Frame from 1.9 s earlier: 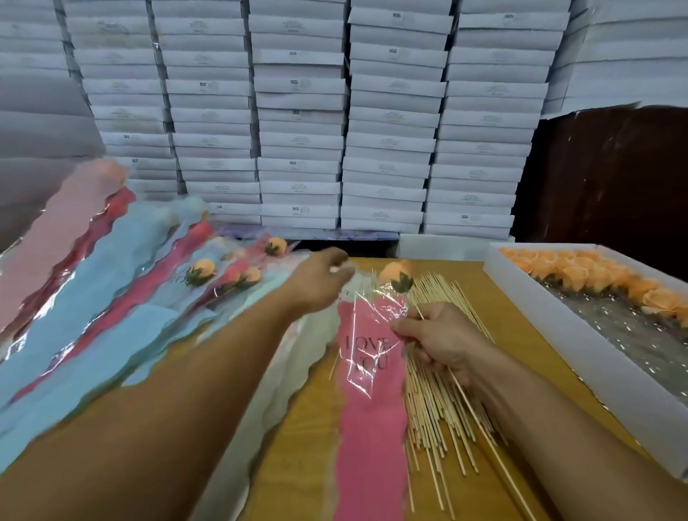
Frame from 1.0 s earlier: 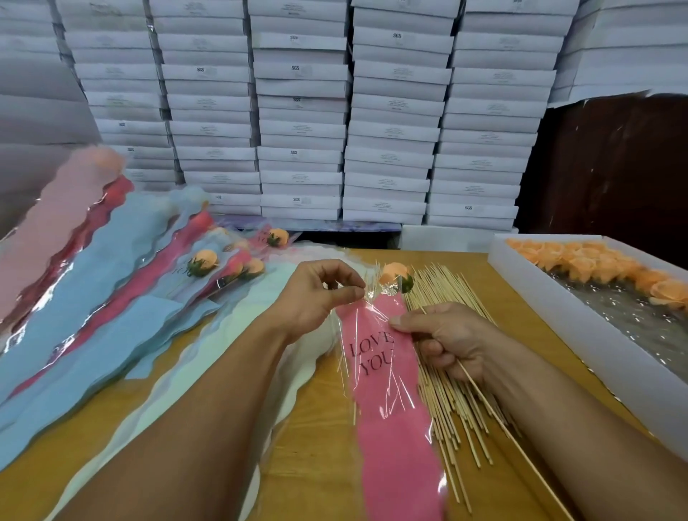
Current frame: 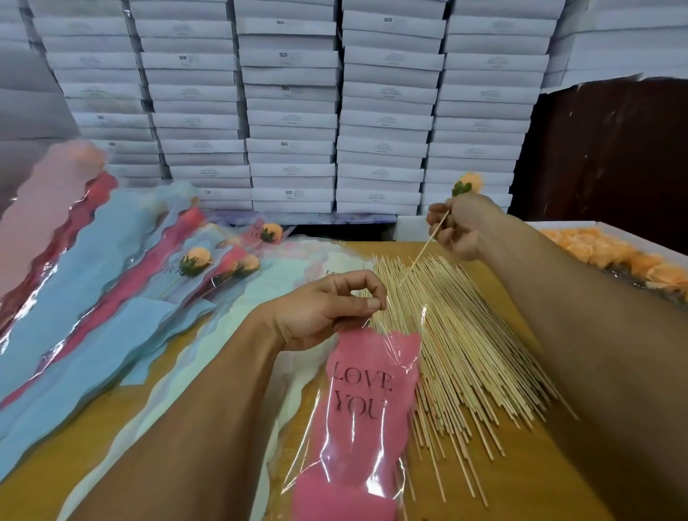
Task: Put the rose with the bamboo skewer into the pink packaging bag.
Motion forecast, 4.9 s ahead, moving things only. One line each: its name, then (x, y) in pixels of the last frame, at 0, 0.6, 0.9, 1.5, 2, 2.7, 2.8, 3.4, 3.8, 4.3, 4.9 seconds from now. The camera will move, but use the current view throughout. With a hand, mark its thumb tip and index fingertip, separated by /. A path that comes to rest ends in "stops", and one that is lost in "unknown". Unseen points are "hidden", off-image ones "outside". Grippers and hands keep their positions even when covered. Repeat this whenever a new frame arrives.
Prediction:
pink LOVE YOU packaging bag: (355, 457) (388, 448) (399, 436) (389, 426) (379, 449) (389, 434) (390, 433) (396, 431) (328, 414) (338, 413) (388, 402)
orange rose on a bamboo skewer: (468, 186) (436, 195) (402, 210) (378, 234) (400, 262) (398, 274) (397, 276) (398, 297) (384, 299) (360, 291) (348, 272)
left hand: (378, 307)/(383, 306) (380, 301)/(381, 301) (380, 292)/(379, 290) (382, 280)/(384, 278) (393, 302)/(397, 300) (380, 284)/(384, 282) (378, 282)/(381, 282) (378, 275)/(379, 279) (374, 269)/(374, 272) (334, 253)/(341, 253) (309, 242)/(312, 238)
right hand: (450, 214)/(433, 212) (417, 232)/(406, 238) (388, 253)/(375, 266) (401, 239)/(372, 272) (401, 249)/(389, 244) (405, 235)/(384, 260) (400, 238)/(385, 264) (387, 245)/(380, 281) (386, 245)/(382, 284) (358, 300)/(367, 326) (358, 349)/(380, 363)

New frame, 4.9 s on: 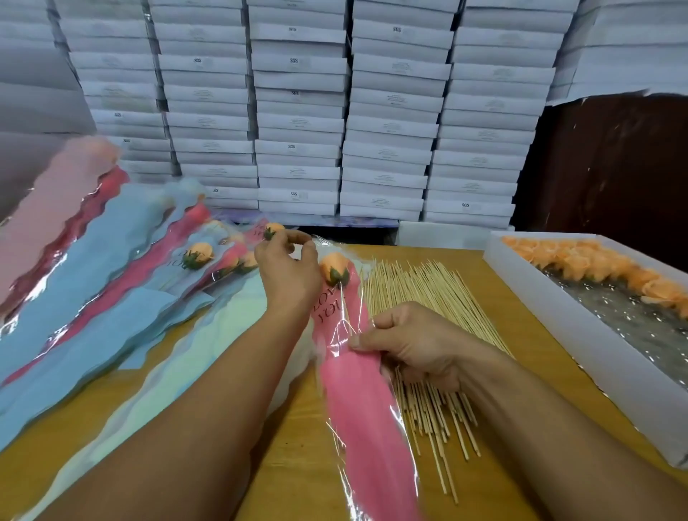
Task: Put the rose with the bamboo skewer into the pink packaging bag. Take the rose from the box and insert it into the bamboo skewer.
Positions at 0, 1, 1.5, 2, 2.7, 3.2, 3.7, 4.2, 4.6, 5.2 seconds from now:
pink LOVE YOU packaging bag: (360, 392) (364, 367) (214, 326) outside outside (138, 190) stops
orange rose on a bamboo skewer: (337, 271) (399, 233) (318, 184) (118, 157) (123, 204) (119, 219) stops
left hand: (306, 242)/(309, 238) (376, 309)/(366, 307) (268, 260)/(270, 240) (69, 210)/(47, 158) (116, 267)/(78, 251) (130, 224)/(81, 203) (382, 247)/(361, 249) (397, 279)/(386, 277) (402, 279)/(392, 279) (404, 283)/(397, 288)
right hand: (345, 346)/(364, 359) (381, 294)/(381, 304) (397, 268)/(364, 299) (397, 271)/(363, 302) (404, 270)/(371, 301) (444, 257)/(419, 269) (437, 275)/(434, 272) (443, 257)/(447, 258) (578, 252)/(582, 246) (576, 278)/(580, 266)

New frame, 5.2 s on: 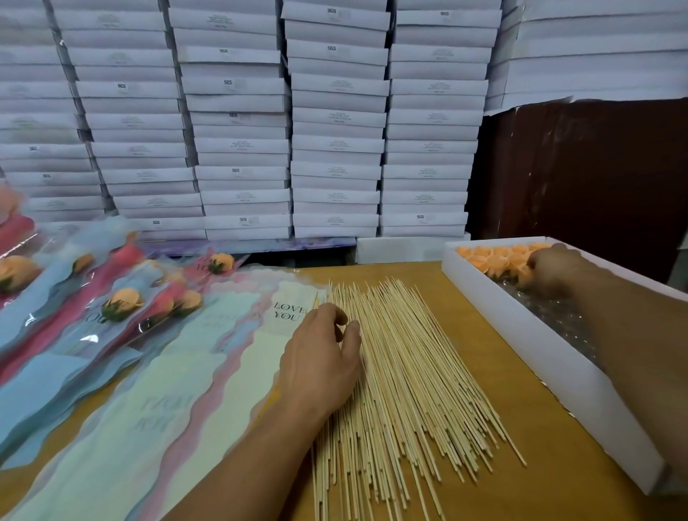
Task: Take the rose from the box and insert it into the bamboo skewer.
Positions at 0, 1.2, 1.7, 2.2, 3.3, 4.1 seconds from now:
orange rose head: hidden (447, 262) (367, 309) (340, 305) (314, 291) (301, 273)
bamboo skewer: hidden hidden hidden hidden (433, 416) (409, 427)
left hand: (354, 314)/(348, 320) (367, 315)/(358, 309) (379, 325)/(370, 310) (348, 307)/(342, 324) (319, 290)/(332, 301) (303, 271)/(316, 277)
right hand: (532, 284)/(534, 271) (449, 253)/(446, 255) (374, 293)/(368, 294) (380, 321)/(396, 325) (363, 310)/(353, 321) (327, 321)/(303, 280)

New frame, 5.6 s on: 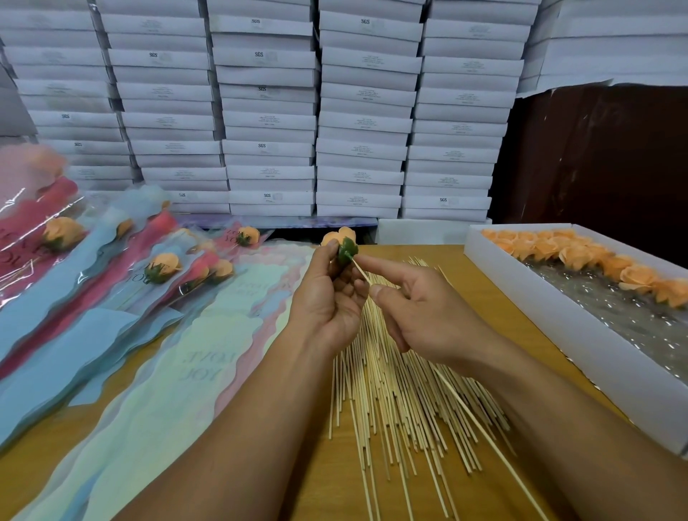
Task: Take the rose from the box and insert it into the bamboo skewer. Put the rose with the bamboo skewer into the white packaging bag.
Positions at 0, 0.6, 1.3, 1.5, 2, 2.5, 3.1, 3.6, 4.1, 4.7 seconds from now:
orange rose head: (341, 245) (342, 245) (342, 253) (350, 258) (383, 256) (380, 257) (376, 253) (402, 234) (410, 226) (413, 235)
bamboo skewer: (446, 384) (448, 382) (444, 391) (452, 390) (477, 388) (471, 394) (465, 392) (447, 389) (454, 384) (453, 394)
white packaging bag: (183, 389) (183, 389) (183, 389) (183, 389) (183, 389) (171, 421) (160, 443) (301, 448) (382, 422) (399, 432)
left hand: (345, 243)/(355, 246) (348, 244)/(360, 249) (351, 258)/(353, 263) (354, 259)/(362, 272) (354, 301)/(355, 304) (244, 325)/(225, 318) (237, 314)/(247, 292) (332, 291)/(337, 267) (370, 274)/(343, 264) (360, 291)/(359, 266)
right hand: (371, 281)/(349, 242) (374, 281)/(355, 245) (366, 287)/(354, 279) (373, 290)/(363, 292) (401, 281)/(390, 285) (397, 282)/(385, 282) (397, 285)/(385, 293) (368, 272)/(378, 285) (377, 290)/(392, 282) (372, 305)/(394, 290)

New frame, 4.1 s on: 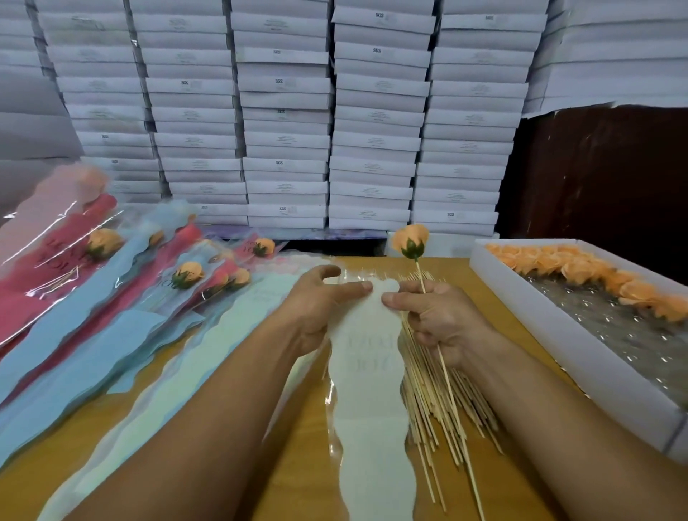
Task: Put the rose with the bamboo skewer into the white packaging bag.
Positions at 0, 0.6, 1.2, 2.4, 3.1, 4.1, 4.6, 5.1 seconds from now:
orange rose head: (411, 241) (414, 249) (403, 260) (417, 265) (441, 226) (377, 251) (358, 255) (366, 265)
bamboo skewer: (449, 387) (447, 396) (445, 399) (470, 376) (392, 296) (367, 361) (373, 380) (369, 399)
white packaging bag: (371, 403) (384, 410) (389, 416) (374, 425) (305, 425) (355, 425) (377, 417) (367, 422)
left hand: (373, 284)/(350, 274) (364, 299)/(363, 276) (355, 300)/(345, 300) (370, 316)/(360, 318) (356, 340)/(349, 335) (369, 317)/(361, 315) (364, 300)/(355, 298) (375, 310)/(365, 305)
right hand: (379, 298)/(394, 292) (375, 313)/(395, 299) (371, 319)/(391, 308) (421, 289)/(404, 293) (422, 259)/(405, 250) (364, 292)/(351, 303) (359, 294)/(345, 308) (372, 266)/(366, 250)

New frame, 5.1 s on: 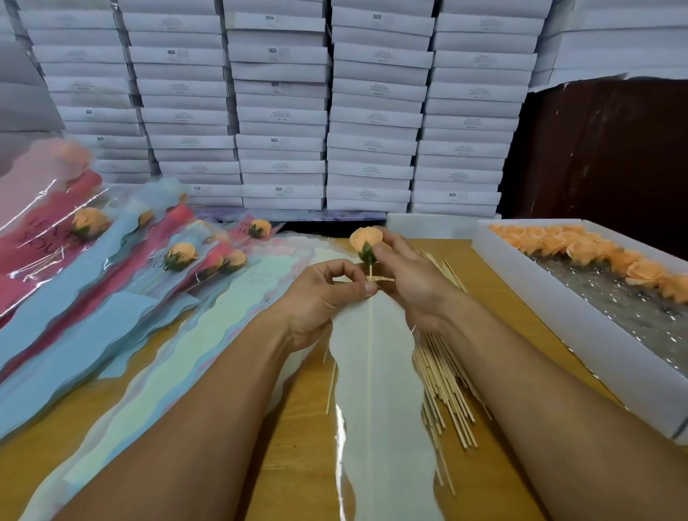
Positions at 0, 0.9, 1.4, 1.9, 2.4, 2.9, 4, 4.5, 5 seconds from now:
orange rose head: (368, 244) (365, 272) (364, 290) (353, 299) (303, 270) (303, 252) (292, 155) (139, 148) (29, 143)
white packaging bag: (381, 408) (419, 391) (388, 394) (366, 395) (400, 374) (413, 364) (207, 295) (53, 278) outside
left hand: (378, 290)/(367, 286) (368, 269)/(356, 277) (371, 270)/(361, 280) (358, 265)/(347, 273) (279, 234)/(279, 235) (281, 220)/(270, 230) (212, 259)/(212, 278) unknown
right hand: (374, 245)/(367, 229) (364, 263)/(359, 276) (365, 260)/(360, 281) (368, 249)/(361, 266) (384, 333)/(411, 347) (382, 354)/(377, 355) (370, 267)/(365, 285) (371, 276)/(365, 287) (372, 282)/(363, 291)

